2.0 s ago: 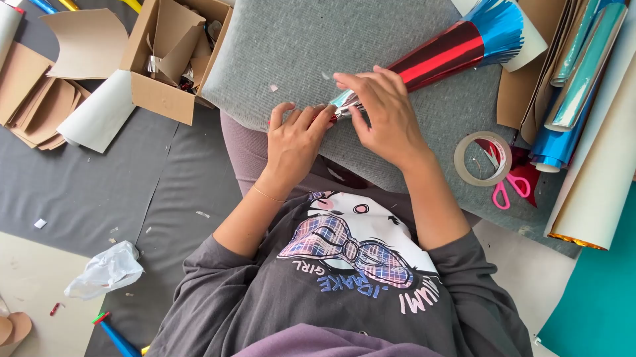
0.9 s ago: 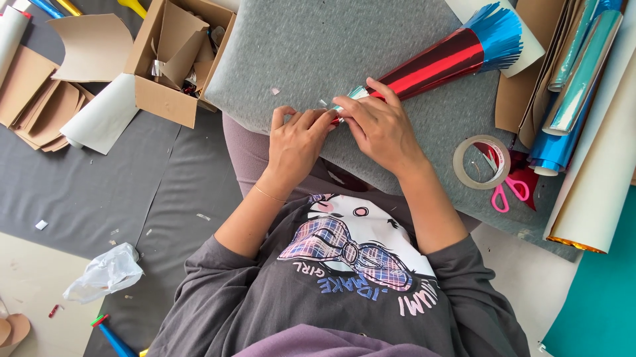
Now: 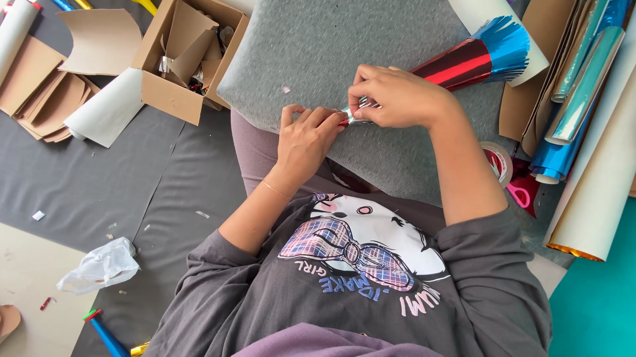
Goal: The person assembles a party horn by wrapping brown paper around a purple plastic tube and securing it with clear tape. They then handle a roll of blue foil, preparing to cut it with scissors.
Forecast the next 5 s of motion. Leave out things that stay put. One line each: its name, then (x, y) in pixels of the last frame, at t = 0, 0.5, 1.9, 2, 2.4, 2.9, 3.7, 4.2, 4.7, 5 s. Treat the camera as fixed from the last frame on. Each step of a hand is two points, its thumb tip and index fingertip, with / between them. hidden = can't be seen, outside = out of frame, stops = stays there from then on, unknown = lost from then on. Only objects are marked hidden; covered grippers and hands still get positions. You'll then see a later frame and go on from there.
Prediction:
red foil party horn with blue fringe: (435, 73) (435, 75) (433, 75) (434, 74) (436, 75) (440, 79) (447, 126) (483, 105) (515, 145) outside
left hand: (342, 119)/(340, 119) (343, 119)/(340, 119) (341, 117)/(333, 123) (341, 118)/(334, 122) (343, 121)/(338, 120) (346, 133)/(333, 103) (320, 201)/(323, 147) outside outside outside
right hand: (357, 113)/(360, 118) (351, 116)/(358, 119) (351, 118)/(364, 80) (349, 118)/(366, 82) (348, 121)/(364, 99) (347, 121)/(376, 89) (447, 106)/(453, 98) (452, 166)/(452, 108) (486, 181)/(440, 132) (600, 34)/outside

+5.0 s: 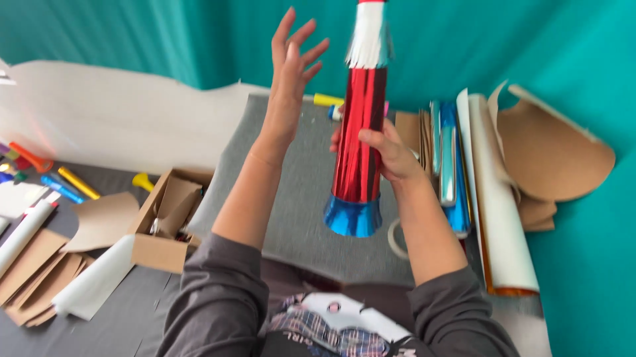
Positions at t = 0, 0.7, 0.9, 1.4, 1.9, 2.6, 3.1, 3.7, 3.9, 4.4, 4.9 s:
red foil party horn with blue fringe: (364, 109) (360, 29) (326, 57) (299, 90) (283, 108) (266, 105) (288, 98) stops
left hand: (295, 66)/(298, 25) (290, 105)/(318, 107) (293, 111)/(311, 106) (272, 114)/(275, 106) (261, 102)/(259, 104) (233, 113)/(246, 107) (270, 108)/(282, 112) (269, 107)/(279, 109) (270, 107)/(278, 108) (267, 109)/(275, 106) (272, 88)/(273, 78)
right hand: (358, 134)/(340, 113) (362, 33)/(385, 35) (327, 52)/(342, 59) (295, 80)/(314, 94) (281, 118)/(286, 117) (312, 129)/(313, 124) (334, 120)/(336, 111) (345, 122)/(342, 102) (345, 122)/(343, 96) (353, 173)/(352, 147) (434, 235)/(458, 213)

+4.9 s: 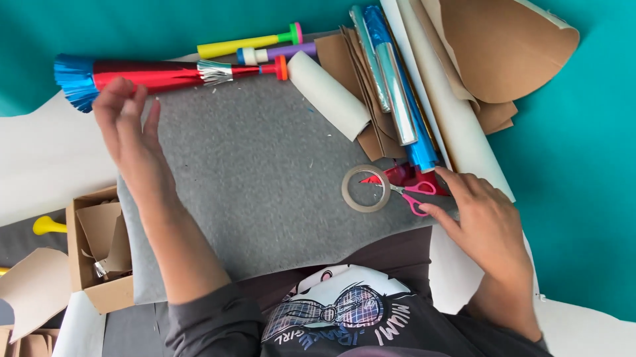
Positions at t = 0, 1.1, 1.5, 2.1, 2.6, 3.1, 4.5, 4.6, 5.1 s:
purple plastic horn tube with white mouthpiece: (278, 54) (278, 54) (278, 54) (278, 54) (273, 54) (297, 43) (274, 28) (256, 33) (153, 127)
left hand: (131, 104)/(122, 84) (286, 224)/(273, 207) (286, 223)/(273, 206) (281, 224)/(270, 206) (279, 222)/(269, 206) (283, 221)/(269, 200) (273, 46)/(275, 32) (254, 50)/(262, 30) (198, 186)/(210, 123)
right hand: (424, 207)/(440, 170) (406, 210)/(407, 205) (376, 220)/(386, 223) (296, 44)/(293, 52) (278, 64)/(276, 49) (294, 31)/(298, 47) (437, 57)/(448, 33) (454, 57)/(446, 43) (463, 49)/(455, 30)

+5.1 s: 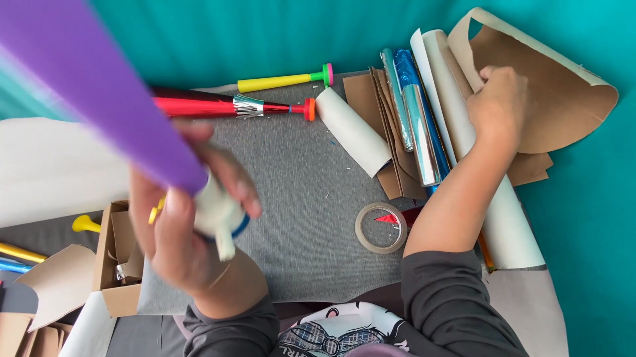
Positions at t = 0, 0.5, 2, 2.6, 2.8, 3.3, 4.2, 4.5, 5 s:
purple plastic horn tube with white mouthpiece: (144, 134) outside (316, 307) (314, 306) (314, 310) (313, 318) (308, 291) (325, 281) (340, 277)
curled brown paper sheet: (537, 84) (342, 72) (270, 245) (270, 245) (259, 233) (255, 220) (302, 242) (303, 251) (306, 265)
left hand: (181, 193)/(207, 137) outside/(95, 304) (327, 329)/(324, 306) (248, 276)/(196, 256) (228, 285)/(204, 262) (212, 291)/(207, 274) (289, 315)/(275, 290) (300, 325)/(293, 302) (343, 330)/(347, 316)
right hand: (487, 93)/(480, 75) (409, 138)/(375, 142) (316, 355)/(319, 310) (319, 342)/(321, 314) (321, 344)/(324, 314) (331, 350)/(329, 320) (325, 336)/(325, 302) (334, 325)/(337, 281) (351, 309)/(351, 279)

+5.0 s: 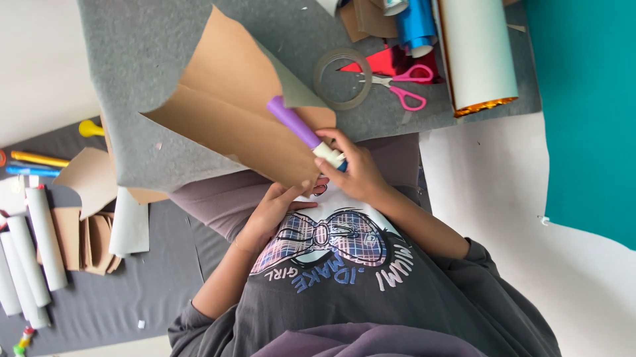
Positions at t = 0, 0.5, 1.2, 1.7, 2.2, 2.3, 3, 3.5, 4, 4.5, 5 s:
purple plastic horn tube with white mouthpiece: (306, 134) (315, 147) (282, 163) (287, 173) (285, 158) (287, 159) (297, 162) (298, 167) (287, 166) (282, 166) (281, 166)
curled brown paper sheet: (238, 104) (214, 134) (183, 141) (192, 149) (176, 161) (172, 160) (183, 132) (171, 152) (157, 169) (143, 182) (136, 198)
left hand: (311, 183)/(318, 172) (280, 179)/(295, 164) (273, 179)/(275, 157) (274, 161)/(284, 154) (253, 163)/(262, 150) (254, 165)/(263, 152) (302, 168)/(292, 143) (291, 159)/(285, 141) (270, 155)/(273, 151) (260, 154)/(265, 154) (256, 154)/(260, 152)
right hand: (318, 163)/(317, 134) (325, 165)/(322, 143) (304, 177)/(300, 163) (305, 184)/(298, 174) (300, 179)/(302, 165) (300, 175)/(304, 163) (306, 179)/(310, 170) (304, 183)/(301, 164) (298, 174)/(289, 184) (283, 170)/(280, 176) (273, 175)/(265, 176)

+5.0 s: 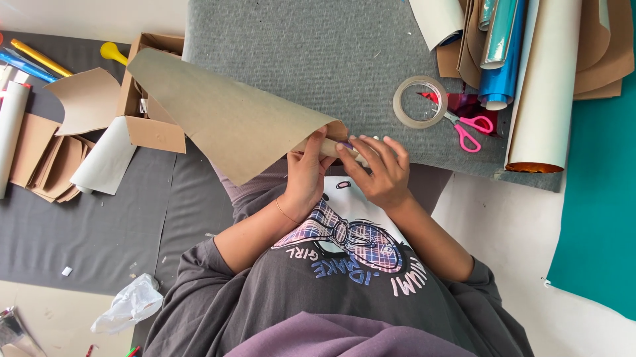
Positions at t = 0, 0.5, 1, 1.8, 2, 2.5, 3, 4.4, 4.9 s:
purple plastic horn tube with white mouthpiece: (347, 148) (346, 150) (343, 153) (352, 153) (353, 154) (354, 155) (353, 155) (364, 151) (362, 178)
curled brown paper sheet: (240, 114) (232, 97) (248, 63) (270, 66) (262, 73) (268, 77) (259, 70) (306, 53) (337, 62)
left hand: (324, 130)/(323, 130) (325, 127)/(323, 122) (328, 132)/(327, 135) (322, 121)/(315, 109) (298, 102)/(301, 98) (259, 78)/(263, 70) (332, 113)/(336, 103) (366, 119)/(358, 102) (371, 136)/(381, 139)
right hand: (346, 150)/(340, 147) (339, 155)/(336, 136) (339, 160)/(334, 140) (346, 155)/(351, 141) (348, 156)/(349, 143) (351, 155)/(354, 146) (345, 155)/(348, 143) (357, 153)/(357, 145) (370, 167)/(368, 179)

